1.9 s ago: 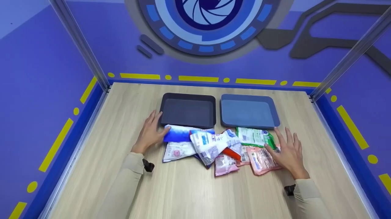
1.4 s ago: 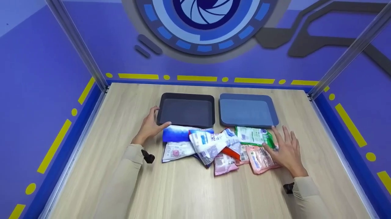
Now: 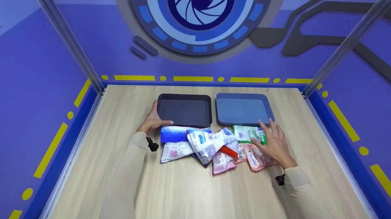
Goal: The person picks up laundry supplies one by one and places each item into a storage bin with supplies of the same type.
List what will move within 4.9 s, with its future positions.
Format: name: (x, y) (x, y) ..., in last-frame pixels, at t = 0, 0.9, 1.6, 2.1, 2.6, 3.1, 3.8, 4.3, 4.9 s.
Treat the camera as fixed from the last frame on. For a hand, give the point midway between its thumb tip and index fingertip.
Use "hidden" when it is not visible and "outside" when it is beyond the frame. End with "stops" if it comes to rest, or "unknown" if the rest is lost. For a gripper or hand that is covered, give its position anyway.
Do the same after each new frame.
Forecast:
right hand: (257, 133) (251, 133) (244, 133) (236, 132) (228, 134) (219, 135) (212, 139) (210, 141) (210, 143)

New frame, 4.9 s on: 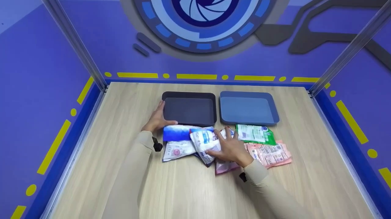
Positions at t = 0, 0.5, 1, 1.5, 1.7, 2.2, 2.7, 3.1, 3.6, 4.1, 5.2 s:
white detergent pouch with red and blue trim: (213, 142) (213, 142) (214, 143) (214, 143) (214, 142) (214, 143) (215, 143) (216, 142) (218, 141) (219, 139) (219, 135)
right hand: (212, 142) (212, 143) (213, 143) (213, 142) (213, 143) (213, 143) (214, 142) (215, 143) (218, 142) (219, 142) (222, 137)

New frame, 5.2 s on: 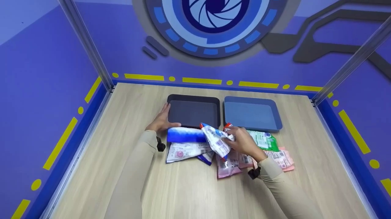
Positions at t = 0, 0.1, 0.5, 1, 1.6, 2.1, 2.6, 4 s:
white detergent pouch with red and blue trim: (223, 138) (223, 137) (223, 133) (222, 126) (217, 118) (211, 112) (206, 110) (195, 108)
right hand: (226, 140) (226, 140) (226, 136) (226, 130) (222, 122) (215, 116) (211, 113) (200, 110)

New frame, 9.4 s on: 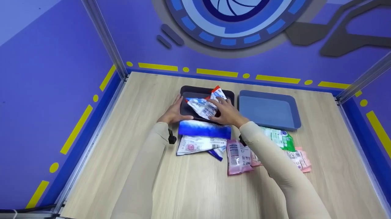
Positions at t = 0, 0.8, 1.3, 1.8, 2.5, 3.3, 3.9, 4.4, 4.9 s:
right hand: (210, 111) (210, 121) (207, 125) (205, 129) (203, 136) (201, 140) (200, 142) (199, 144) unknown

